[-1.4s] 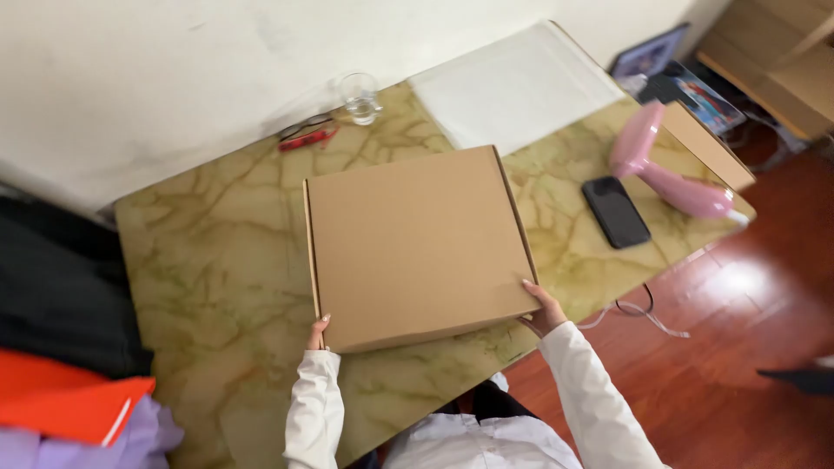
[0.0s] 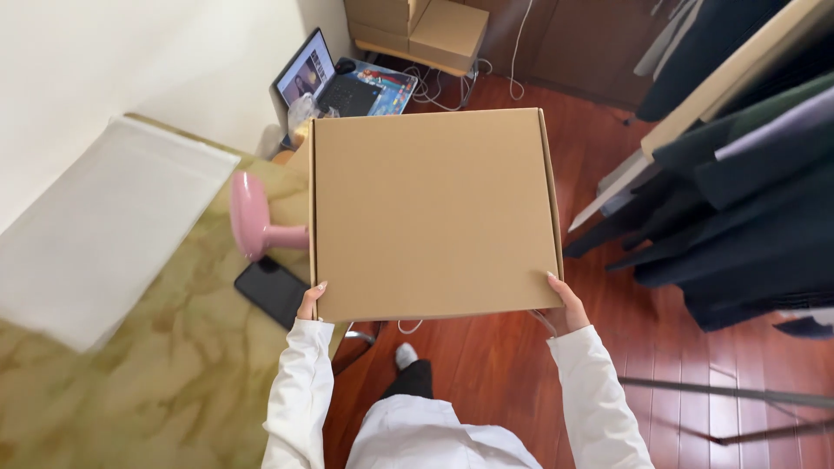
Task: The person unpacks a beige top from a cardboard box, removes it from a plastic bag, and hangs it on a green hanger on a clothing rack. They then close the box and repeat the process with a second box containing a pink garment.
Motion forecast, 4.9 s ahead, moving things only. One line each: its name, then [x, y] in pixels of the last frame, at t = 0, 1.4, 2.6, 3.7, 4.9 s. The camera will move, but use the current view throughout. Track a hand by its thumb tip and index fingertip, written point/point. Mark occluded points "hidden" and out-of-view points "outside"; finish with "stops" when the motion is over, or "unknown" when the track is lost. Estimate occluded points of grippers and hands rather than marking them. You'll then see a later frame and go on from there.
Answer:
brown cardboard box: [433, 215] [450, 28] [343, 65] [236, 39] [250, 134]
left hand: [326, 284]/[331, 276] [382, 153]/[378, 154] [312, 201]/[308, 204] [216, 131]/[198, 134] [209, 140]/[194, 144]
right hand: [551, 273]/[533, 271] [541, 40]/[524, 59] [400, 8]/[400, 35] [267, 35]/[274, 35] [263, 118]/[273, 118]

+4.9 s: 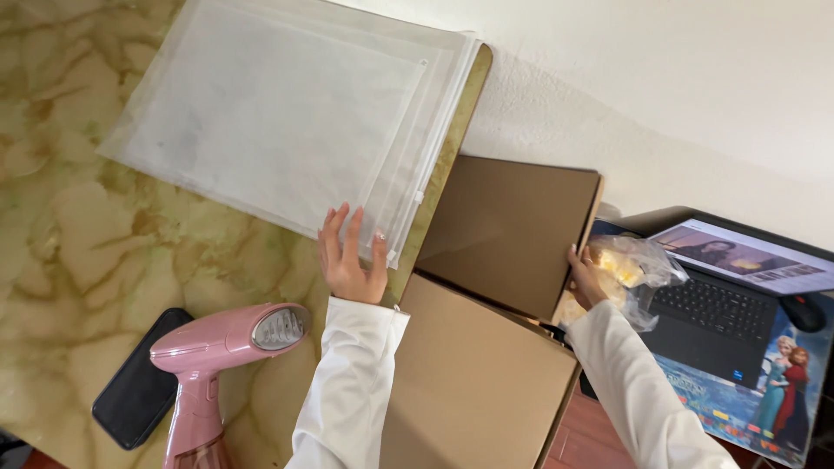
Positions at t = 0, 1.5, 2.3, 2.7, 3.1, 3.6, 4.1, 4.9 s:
brown cardboard box: [508, 234] [508, 262] stops
brown cardboard box: [469, 388] [469, 388] [465, 370] [490, 371] [568, 427] outside outside outside
left hand: [379, 233]/[363, 212] [397, 242]/[388, 224] [405, 360]/[405, 338] [406, 354]/[401, 335] [424, 352]/[417, 327] [561, 461]/[584, 390] outside outside
right hand: [566, 237]/[585, 242] [635, 346]/[625, 332] [572, 386]/[568, 393] [638, 434]/[633, 443] outside outside outside outside

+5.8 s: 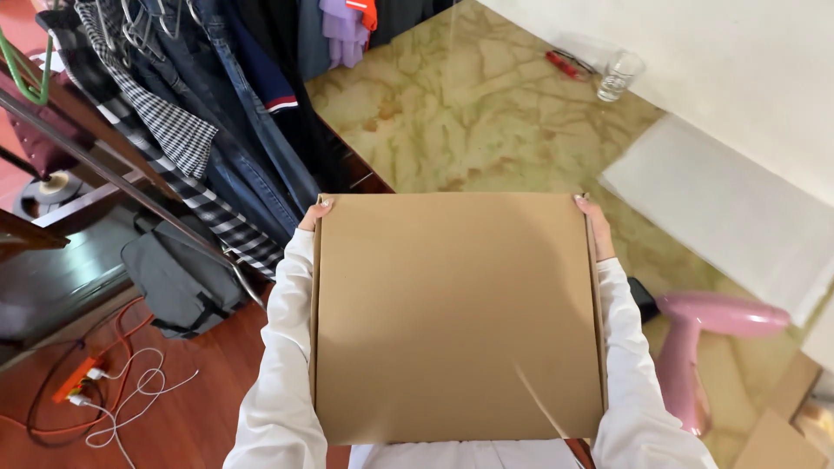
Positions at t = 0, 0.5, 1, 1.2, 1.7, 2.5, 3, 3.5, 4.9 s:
brown cardboard box: [456, 314] [466, 256] [464, 203] [466, 188] [490, 165] [508, 120] [508, 139] [507, 129] [521, 45]
left hand: [334, 203]/[344, 202] [380, 158]/[386, 165] [441, 83]/[440, 99] [469, 67]/[458, 88] [442, 98]/[442, 96] [405, 86]/[415, 97] [415, 99]/[417, 120] [402, 97]/[406, 111] outside
right hand: [577, 203]/[568, 197] [558, 167]/[554, 168] [569, 174]/[568, 179] [574, 176]/[576, 180] [600, 154]/[608, 160] [548, 202]/[541, 204] [541, 230]/[539, 235] [535, 227]/[531, 229] outside

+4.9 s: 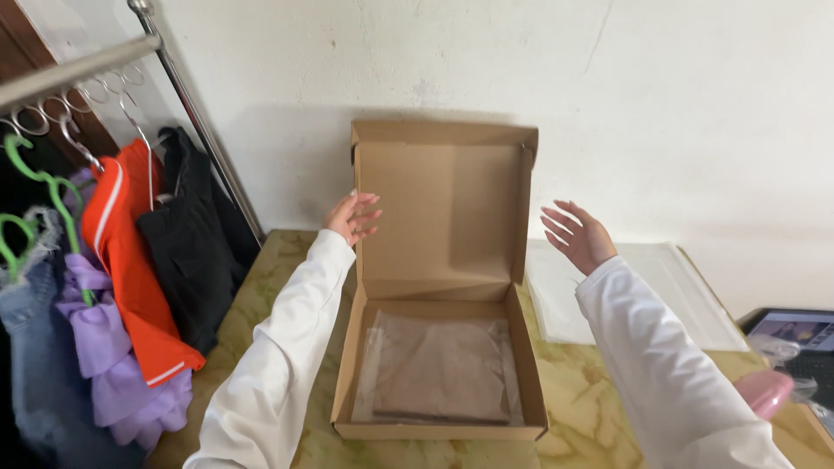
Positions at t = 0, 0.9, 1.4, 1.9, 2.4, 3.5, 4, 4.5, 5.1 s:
clear plastic zip bag: [438, 369] [438, 369] [440, 365] [440, 371] [436, 350] [426, 362] stops
beige top: [440, 371] [440, 371] [443, 368] [444, 373] [437, 348] [424, 339] stops
left hand: [355, 195]/[368, 199] [376, 364]/[373, 363] [392, 388]/[370, 370] [400, 400]/[364, 391] [371, 371]/[364, 356] [341, 371]/[352, 370] [342, 393]/[345, 393] [345, 386]/[364, 382] [386, 382]/[388, 395]
right hand: [572, 206]/[557, 204] [578, 359]/[571, 355] [502, 404]/[509, 383] [499, 433]/[517, 405] [500, 361]/[490, 363] [519, 364]/[515, 345] [542, 361]/[545, 360] [446, 385]/[453, 354] [393, 395]/[392, 384]

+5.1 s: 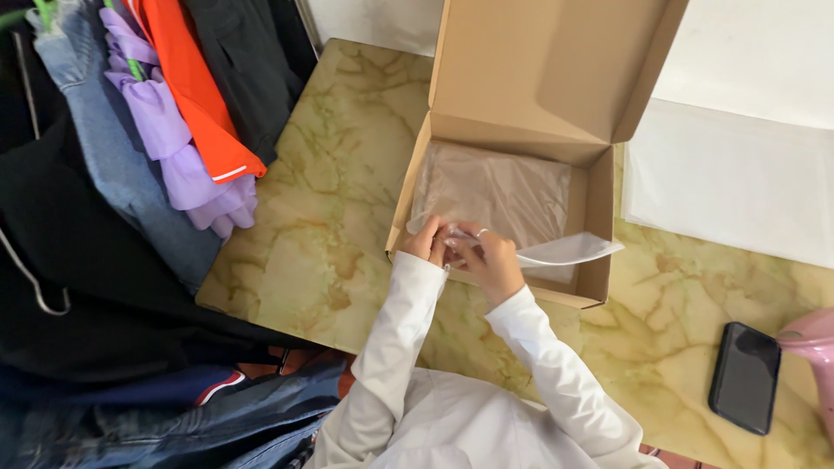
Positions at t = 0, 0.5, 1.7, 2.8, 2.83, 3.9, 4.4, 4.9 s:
clear plastic zip bag: [499, 211] [499, 213] [496, 205] [499, 216] [499, 216] [498, 215] [504, 210] [546, 198]
beige top: [495, 195] [495, 195] [495, 195] [495, 195] [495, 195] [504, 190] [510, 183] [497, 196]
left hand: [451, 226]/[450, 239] [424, 218]/[433, 228] [528, 246]/[525, 236] [473, 232]/[484, 216] [470, 230]/[481, 214] [459, 217]/[462, 203] [429, 200]/[439, 192] [428, 150]/[418, 150]
right hand: [455, 240]/[456, 230] [533, 249]/[535, 244] [620, 256]/[608, 253] [470, 254]/[473, 251] [466, 252]/[472, 245] [470, 243]/[467, 221] [472, 221]/[477, 204] [502, 188]/[510, 183]

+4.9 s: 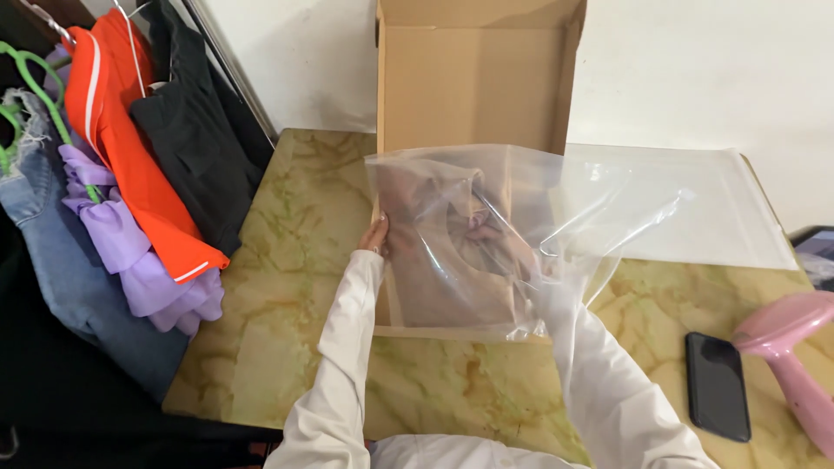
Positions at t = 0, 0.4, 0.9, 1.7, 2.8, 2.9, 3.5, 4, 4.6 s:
clear plastic zip bag: [502, 237] [461, 257] [440, 246] [430, 263] [432, 289] [432, 289] [432, 289] [432, 289] hidden
beige top: [450, 245] [499, 262] [626, 252] [623, 272] outside outside outside outside hidden
left hand: [389, 210]/[381, 210] [342, 216]/[338, 220] [310, 206]/[319, 213] [352, 203]/[328, 184] [706, 413]/[722, 360] outside/[763, 436] outside outside outside
right hand: [460, 234]/[467, 228] [542, 260]/[537, 236] [640, 251]/[650, 253] [657, 247]/[667, 256] [722, 417]/[727, 416] outside outside outside outside

